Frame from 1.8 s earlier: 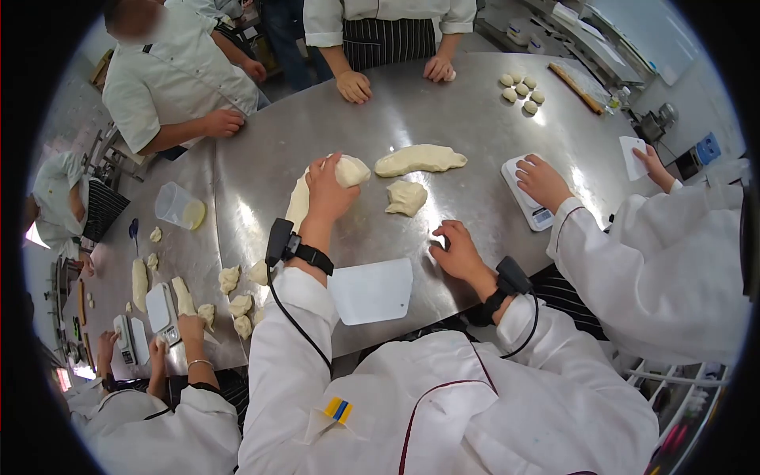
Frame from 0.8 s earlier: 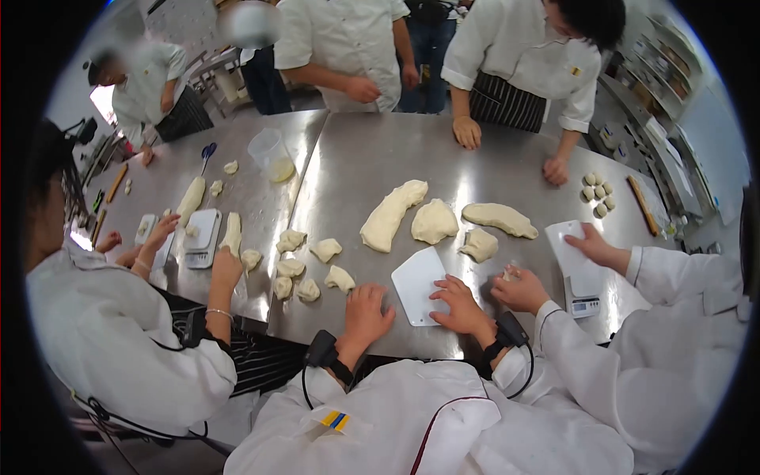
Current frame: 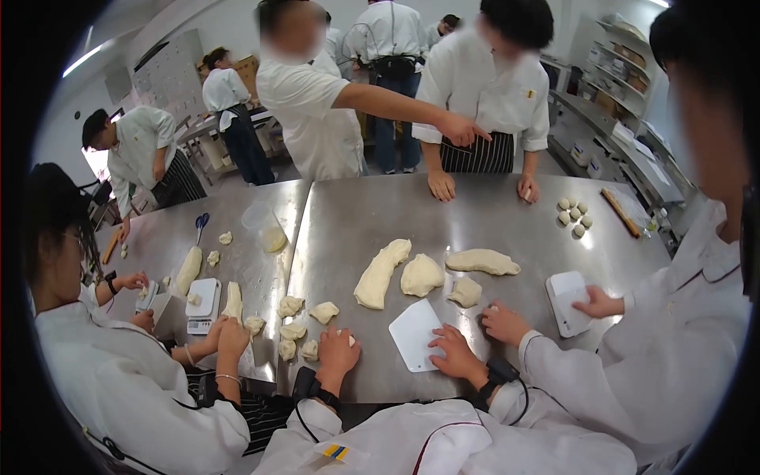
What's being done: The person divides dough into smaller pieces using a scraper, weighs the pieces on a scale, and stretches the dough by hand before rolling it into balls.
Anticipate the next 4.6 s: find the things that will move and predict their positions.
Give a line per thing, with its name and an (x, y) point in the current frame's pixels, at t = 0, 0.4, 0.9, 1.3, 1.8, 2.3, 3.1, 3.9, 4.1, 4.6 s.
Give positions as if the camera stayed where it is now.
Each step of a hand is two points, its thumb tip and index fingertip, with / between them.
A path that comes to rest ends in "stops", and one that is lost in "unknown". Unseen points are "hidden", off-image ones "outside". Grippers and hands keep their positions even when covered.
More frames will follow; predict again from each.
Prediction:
small oblong dough piece: (344, 340) (346, 349) (350, 347) (360, 351) (352, 344) (351, 347) (354, 344) (358, 352) (355, 352) (402, 364)
left hand: (356, 345)/(348, 333) (360, 350)/(350, 342) (352, 342)/(356, 335) (370, 357)/(368, 345) (357, 355)/(354, 334) (360, 356)/(354, 335) (363, 360)/(362, 344) (362, 360)/(360, 346) (363, 360)/(362, 343) (414, 369)/(408, 355)
right hand: (432, 359)/(430, 347) (440, 360)/(440, 349) (448, 358)/(448, 347) (468, 362)/(469, 352) (470, 359)/(471, 350) (468, 351)/(468, 342) (478, 341)/(480, 333) (459, 315)/(453, 310) (486, 326)/(479, 322) (518, 364)/(512, 352)

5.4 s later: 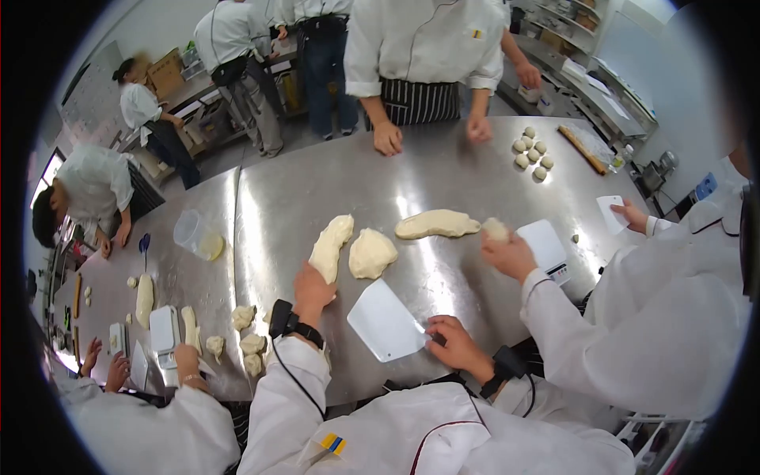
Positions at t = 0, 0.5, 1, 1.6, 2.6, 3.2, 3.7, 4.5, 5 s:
large dough lump, stretchable into a strip: (372, 253) (372, 253) (372, 253) (372, 253) (372, 253) (372, 245) (409, 315) (405, 285) (385, 258)
thick long dough log: (329, 248) (341, 164) (348, 166) (349, 189) stops
tapered long dough log: (437, 223) (437, 223) (437, 223) (443, 222) (364, 209) stops
left hand: (334, 286)/(306, 263) (337, 124)/(335, 122) (275, 174)/(279, 161) (423, 232)/(419, 214) (333, 254)/(324, 235) (367, 240)/(375, 235) (399, 330)/(403, 318) (366, 302)/(375, 300) (335, 265)/(335, 265)
right hand: (430, 344)/(430, 333) (446, 339)/(448, 329) (440, 338)/(441, 328) (439, 341)/(440, 333) (432, 335)/(432, 327) (430, 337)/(431, 326) (423, 310)/(423, 293) (435, 250)/(441, 252) (420, 239)/(430, 242)

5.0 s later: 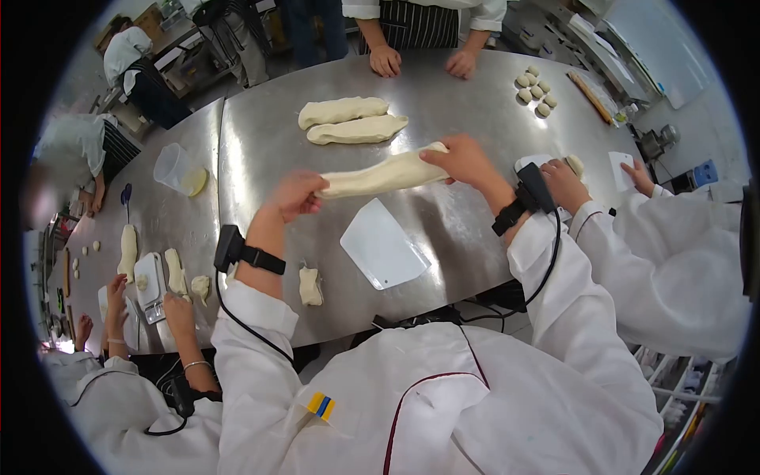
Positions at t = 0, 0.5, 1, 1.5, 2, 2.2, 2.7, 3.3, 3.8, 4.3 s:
large dough lump, stretchable into a strip: (382, 176) (356, 160) (354, 158) (364, 107) (363, 137) outside (367, 175) (376, 167) (375, 184) (364, 168)
left hand: (327, 183)/(326, 184) (278, 212)/(277, 203) (335, 180)/(326, 158) (314, 133)/(318, 118) (278, 160)/(281, 151) (165, 124)/(162, 103) (316, 203)/(311, 180) (285, 173)/(298, 164) (288, 162)/(293, 160) (277, 191)/(282, 184)
right hand: (422, 154)/(432, 159) (448, 174)/(448, 167) (376, 179)/(377, 143) (413, 104)/(409, 88) (459, 129)/(448, 117) (530, 57)/(539, 27) (418, 178)/(415, 160) (456, 133)/(444, 129) (449, 154)/(445, 143) (445, 164)/(440, 155)

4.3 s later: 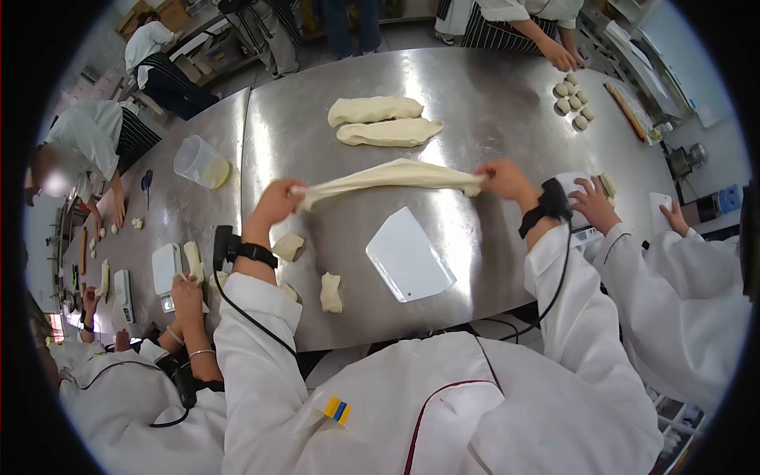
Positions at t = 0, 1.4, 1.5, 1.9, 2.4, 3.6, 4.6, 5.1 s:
white plastic dough scraper: (408, 255) (408, 255) (408, 255) (408, 255) (408, 255) (408, 255) (416, 254) (448, 242)
small oblong dough piece: (331, 292) (402, 279) (407, 281) (417, 273) (397, 285) (544, 216) stops
left hand: (302, 195)/(307, 187) (407, 290)/(394, 262) (410, 291)/(394, 262) (407, 294)/(401, 276) (396, 296)/(391, 286) (420, 262)/(420, 246) (392, 264)/(395, 254) (395, 285)/(388, 270)
right hand: (478, 178)/(474, 167) (408, 286)/(396, 257) (409, 287)/(398, 265) (436, 270)/(430, 253) (410, 294)/(405, 281) (525, 254)/(544, 234) (425, 277)/(434, 248) (464, 250)/(466, 242)

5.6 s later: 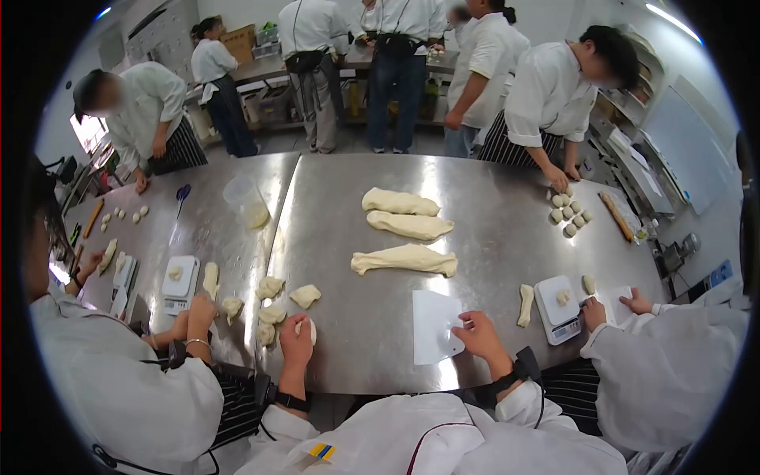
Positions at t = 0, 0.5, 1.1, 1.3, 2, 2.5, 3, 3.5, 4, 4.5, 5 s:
small dough piece: (305, 330) (364, 320) (473, 293) (428, 319) (427, 340) (412, 313) (421, 328) (388, 325) (404, 310) (616, 280) (500, 296)
left hand: (308, 320)/(304, 314) (452, 323)/(452, 289) (408, 308)/(414, 298) (433, 322)/(431, 298) (399, 345)/(400, 333) (388, 311)/(388, 306) (369, 371)/(361, 347) (372, 333)/(364, 313) (408, 303)/(409, 299) (380, 315)/(382, 315) (365, 320)/(366, 320)
right hand: (452, 331)/(461, 319) (456, 283)/(435, 271) (458, 303)/(458, 286) (421, 333)/(428, 306) (462, 326)/(458, 316) (437, 312)/(437, 306) (461, 337)/(475, 323) (429, 334)/(429, 328) (429, 314)/(429, 300) (596, 275)/(616, 257) (482, 367)/(486, 350)

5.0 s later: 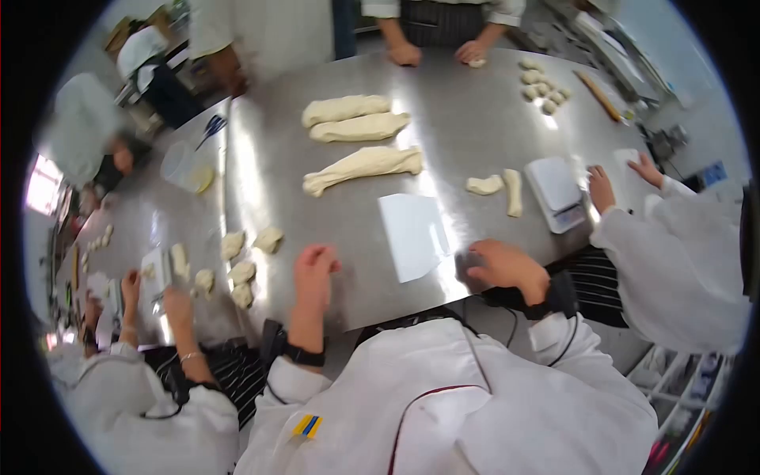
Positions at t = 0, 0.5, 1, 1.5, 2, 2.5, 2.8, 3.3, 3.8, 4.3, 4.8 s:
small angular dough piece: (268, 240) (268, 237) (428, 212) (415, 206) (385, 229) (400, 264) (403, 263) (376, 247) (432, 233) (499, 214) (499, 214)
left hand: (329, 249)/(331, 247) (282, 242)/(272, 226) (430, 234)/(410, 187) (421, 222)/(413, 195) (384, 223)/(371, 207) (372, 262)/(372, 261) (372, 266)/(367, 262) (365, 250)/(359, 234) (403, 241)/(399, 228) (430, 278)/(431, 274) (401, 270)/(384, 249)
right hand: (478, 274)/(478, 252) (456, 270)/(453, 245) (444, 168)/(414, 154) (427, 166)/(415, 157) (399, 234)/(395, 220) (422, 259)/(416, 249) (427, 269)/(419, 253) (396, 235)/(378, 240) (448, 246)/(441, 229) (519, 270)/(517, 265) (444, 238)/(448, 218)

